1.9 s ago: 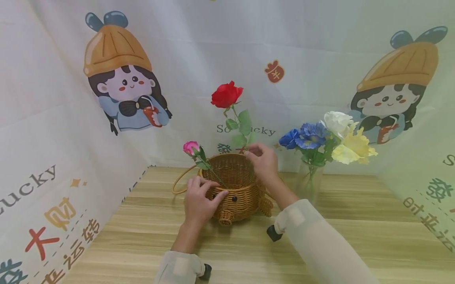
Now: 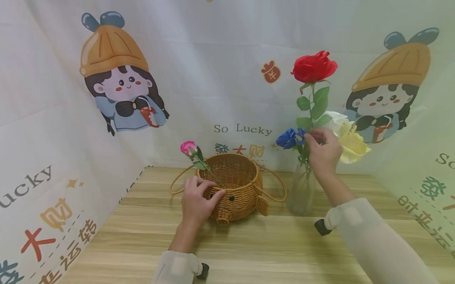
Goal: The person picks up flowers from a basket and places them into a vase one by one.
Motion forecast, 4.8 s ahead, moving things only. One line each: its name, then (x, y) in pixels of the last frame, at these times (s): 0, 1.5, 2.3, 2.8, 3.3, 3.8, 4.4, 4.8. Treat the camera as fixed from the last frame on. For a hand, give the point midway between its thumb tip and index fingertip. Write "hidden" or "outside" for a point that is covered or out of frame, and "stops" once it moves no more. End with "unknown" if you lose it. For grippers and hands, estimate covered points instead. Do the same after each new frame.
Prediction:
red rose: (313, 93) (309, 112) (294, 128) (291, 134) stops
right hand: (297, 133) (299, 147) (296, 158) (296, 161) (296, 166) (282, 172) (258, 168) (241, 158)

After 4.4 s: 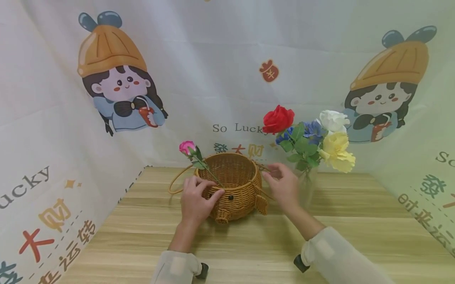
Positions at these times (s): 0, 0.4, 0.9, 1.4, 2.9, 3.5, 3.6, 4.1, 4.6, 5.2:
pink rose: (195, 156) (195, 156) (195, 156) (195, 156) (196, 151) (206, 143) (206, 142) (208, 139) (224, 132) (251, 123)
right hand: (256, 168) (240, 158) (227, 154) (218, 153) (212, 161) (215, 160) (216, 160) (218, 159) (223, 154) (239, 148)

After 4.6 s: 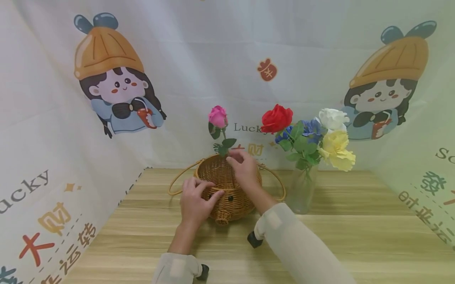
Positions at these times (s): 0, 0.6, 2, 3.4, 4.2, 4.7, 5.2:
pink rose: (223, 133) (250, 123) (320, 109) (349, 93) (330, 114) (316, 126) (314, 133)
right hand: (223, 155) (238, 148) (287, 135) (318, 121) (308, 139) (302, 148) (300, 155)

